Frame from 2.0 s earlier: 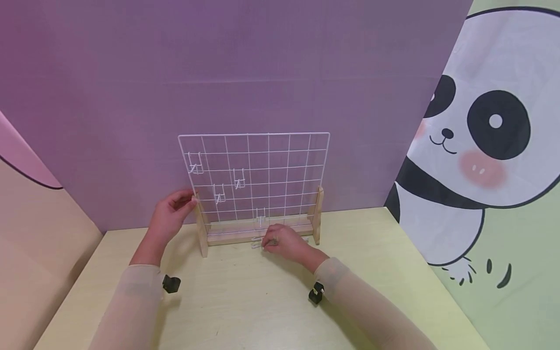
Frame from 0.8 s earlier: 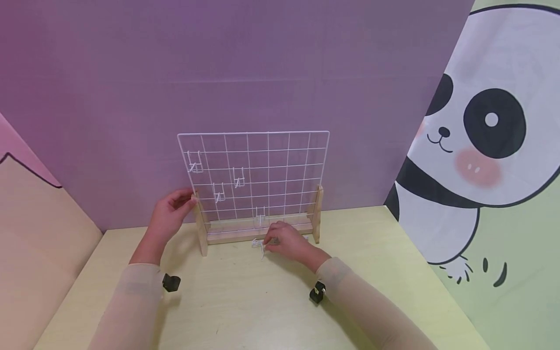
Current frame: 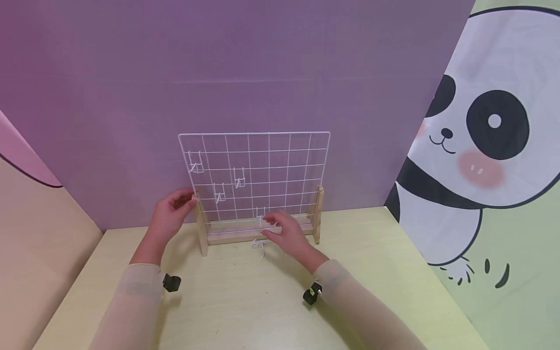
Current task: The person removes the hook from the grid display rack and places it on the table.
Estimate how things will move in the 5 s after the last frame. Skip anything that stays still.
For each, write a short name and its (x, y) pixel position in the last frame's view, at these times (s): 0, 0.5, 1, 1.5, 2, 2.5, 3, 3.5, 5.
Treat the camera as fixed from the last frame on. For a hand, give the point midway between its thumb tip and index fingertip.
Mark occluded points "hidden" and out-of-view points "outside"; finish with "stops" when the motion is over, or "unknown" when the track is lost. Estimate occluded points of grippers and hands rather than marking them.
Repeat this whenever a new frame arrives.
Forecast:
white wire hook: (261, 220) (261, 219) (261, 219) (260, 217) (260, 215) (259, 213) (258, 212) (255, 211) (242, 218)
right hand: (256, 224) (254, 223) (252, 224) (252, 221) (252, 217) (251, 215) (251, 215) (249, 215) (239, 223)

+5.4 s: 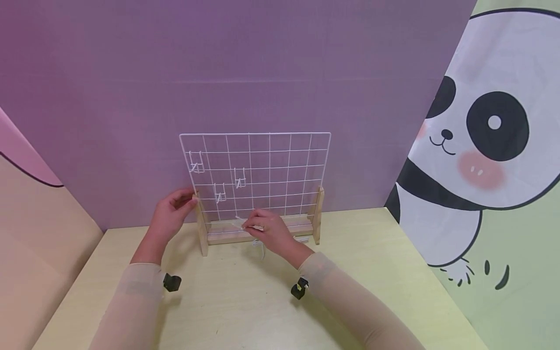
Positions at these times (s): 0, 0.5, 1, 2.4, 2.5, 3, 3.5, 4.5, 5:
white wire hook: (241, 224) (239, 232) (239, 237) (241, 244) stops
right hand: (238, 228) (237, 233) (236, 238) (237, 249) (238, 250) (239, 249) (239, 248) (236, 201) (234, 190)

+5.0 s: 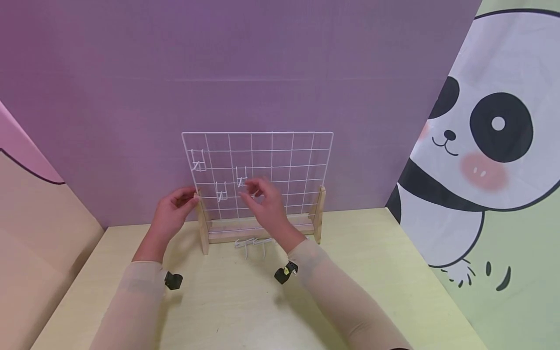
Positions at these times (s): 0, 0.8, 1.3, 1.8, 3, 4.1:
white wire hook: (242, 179) (241, 179) (241, 178) (243, 176) (245, 177) (238, 201)
right hand: (235, 189) (231, 186) (231, 184) (232, 178) (236, 182) (234, 206)

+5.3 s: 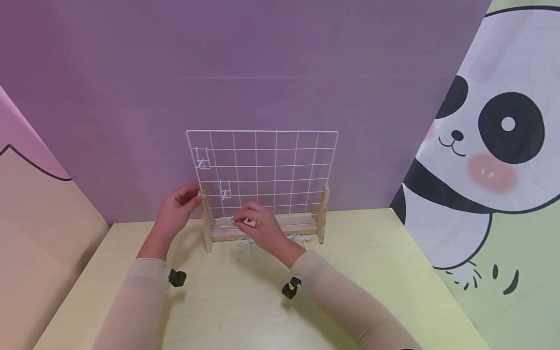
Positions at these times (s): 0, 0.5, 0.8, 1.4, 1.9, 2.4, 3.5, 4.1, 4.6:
white wire hook: (229, 222) (224, 230) (221, 234) (220, 238) (220, 242) stops
right hand: (228, 222) (223, 228) (219, 232) (217, 235) (217, 239) (217, 241) (219, 250) (218, 245) (220, 226)

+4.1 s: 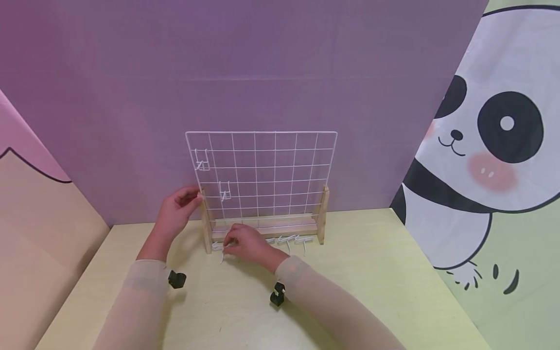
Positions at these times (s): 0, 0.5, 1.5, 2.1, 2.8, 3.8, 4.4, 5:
white wire hook: (225, 193) (225, 193) (225, 193) (224, 193) (224, 193) (230, 192) (246, 199) (262, 208)
right hand: (218, 246) (219, 227) (216, 201) (214, 201) (216, 197) (223, 195) (239, 204) (257, 213)

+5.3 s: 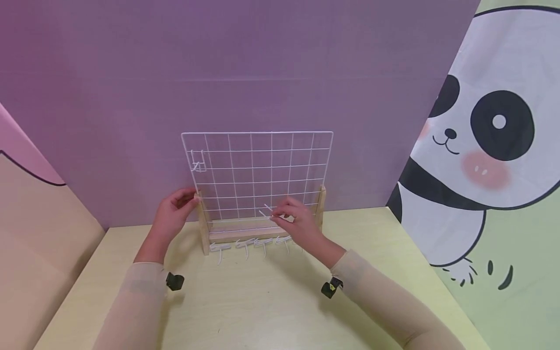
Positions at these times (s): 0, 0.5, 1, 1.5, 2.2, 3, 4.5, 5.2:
white wire hook: (269, 214) (277, 221) (283, 230) (288, 236) (291, 242) (292, 248) stops
right hand: (264, 217) (274, 224) (281, 231) (286, 236) (289, 241) (289, 248) (288, 253) (286, 249)

